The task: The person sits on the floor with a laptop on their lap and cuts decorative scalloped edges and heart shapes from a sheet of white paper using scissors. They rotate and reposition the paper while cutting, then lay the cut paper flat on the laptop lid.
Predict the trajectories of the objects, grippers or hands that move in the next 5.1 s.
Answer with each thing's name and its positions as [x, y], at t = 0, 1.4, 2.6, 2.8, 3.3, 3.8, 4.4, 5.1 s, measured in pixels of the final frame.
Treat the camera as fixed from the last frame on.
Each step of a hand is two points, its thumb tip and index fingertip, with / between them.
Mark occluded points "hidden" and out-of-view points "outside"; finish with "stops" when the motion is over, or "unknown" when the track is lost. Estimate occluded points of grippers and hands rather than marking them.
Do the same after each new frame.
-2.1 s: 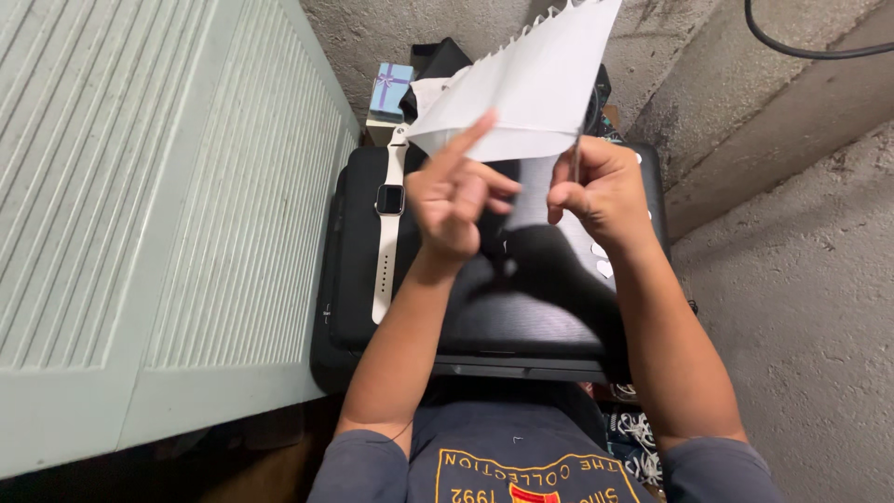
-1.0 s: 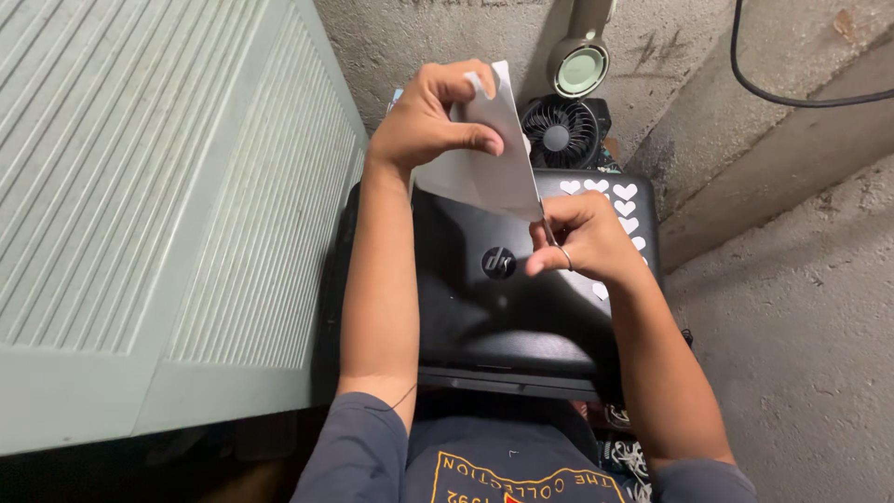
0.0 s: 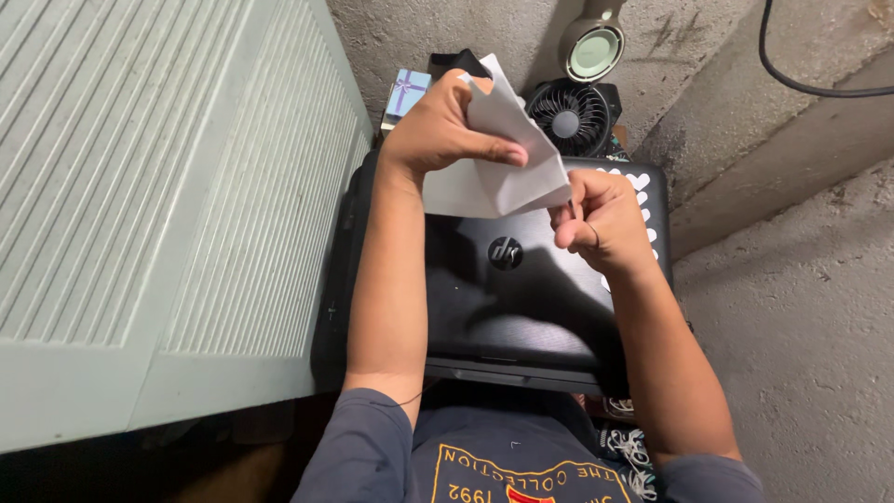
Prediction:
white paper sheet with heart cutouts: [506, 161] [514, 182] [513, 193] [513, 196] [512, 201] [511, 206] [495, 182] [538, 162]
small metal scissors: [574, 210] [581, 200] [573, 201] [576, 199] [571, 198] [576, 208] [586, 200] [589, 161]
left hand: [519, 165]/[516, 133] [538, 186]/[539, 135] [544, 182]/[522, 141] [548, 184]/[533, 146] [549, 196]/[547, 176] [552, 197]/[549, 171] [527, 171]/[538, 130] [564, 222]/[556, 134]
right hand: [568, 240]/[573, 213] [612, 243]/[558, 181] [594, 240]/[565, 176] [591, 242]/[568, 172] [589, 231]/[568, 178] [595, 243]/[557, 178] [586, 229]/[568, 181] [554, 181]/[568, 180]

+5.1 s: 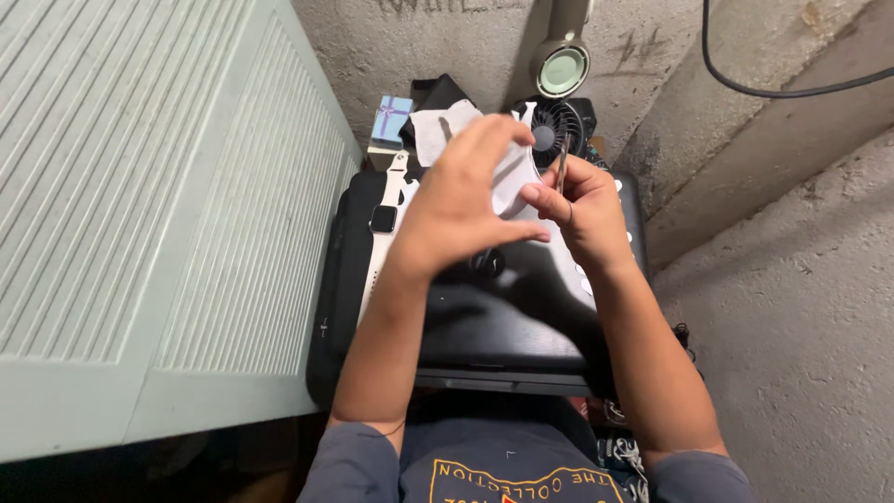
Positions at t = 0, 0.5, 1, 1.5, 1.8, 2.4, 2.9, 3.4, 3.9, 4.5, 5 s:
white paper sheet with heart cutouts: [514, 175] [493, 181] [461, 148] [462, 143] [466, 142] [462, 169] [488, 158] [481, 163] [471, 153] [411, 178] [424, 163]
small metal scissors: [562, 170] [576, 164] [594, 161] [589, 165] [586, 168] [579, 173] [590, 162] [590, 160] [572, 172] [574, 163] [490, 324]
left hand: [537, 228]/[521, 146] [463, 149]/[455, 145] [368, 98]/[365, 108] [353, 57]/[335, 55] [341, 69]/[330, 49] [373, 189]/[341, 139] [413, 232]/[401, 201] [377, 227]/[400, 219] [359, 240]/[403, 198] [368, 214]/[343, 186] [430, 222]/[404, 182]
right hand: [530, 191]/[543, 189] [541, 188]/[557, 189] [561, 178]/[575, 185] [530, 214]/[551, 186] [522, 192]/[526, 192] [546, 178]/[546, 173] [561, 164]/[559, 166] [559, 164]/[559, 164] [542, 174]/[541, 168] [542, 171]/[565, 156] [471, 368]/[498, 350]

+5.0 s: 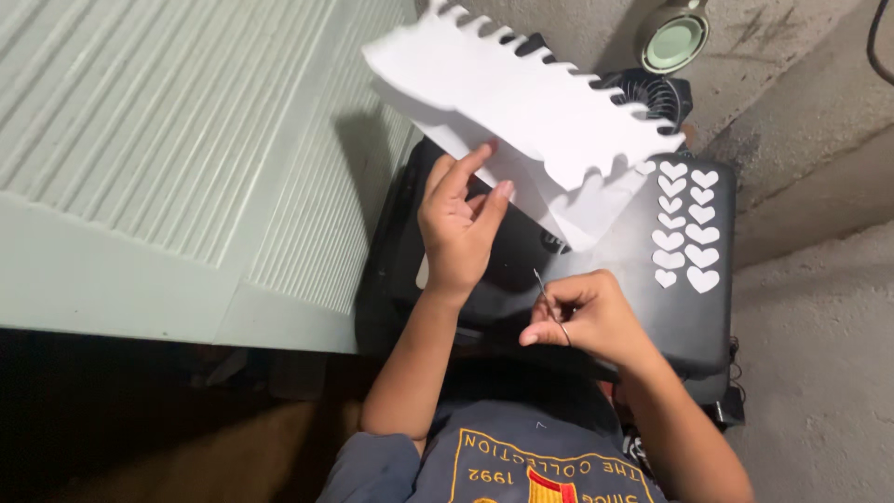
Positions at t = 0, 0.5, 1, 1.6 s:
white paper sheet with heart cutouts: [517, 123] [531, 178] [494, 268] [538, 277]
small metal scissors: [548, 300] [564, 351] [568, 354] [612, 355]
left hand: [510, 186]/[493, 139] [513, 228]/[492, 174] [494, 335]/[485, 295] [478, 318]/[471, 273]
right hand: [521, 339]/[550, 328] [526, 360]/[544, 334] [568, 355]/[576, 349] [617, 336]/[622, 344]

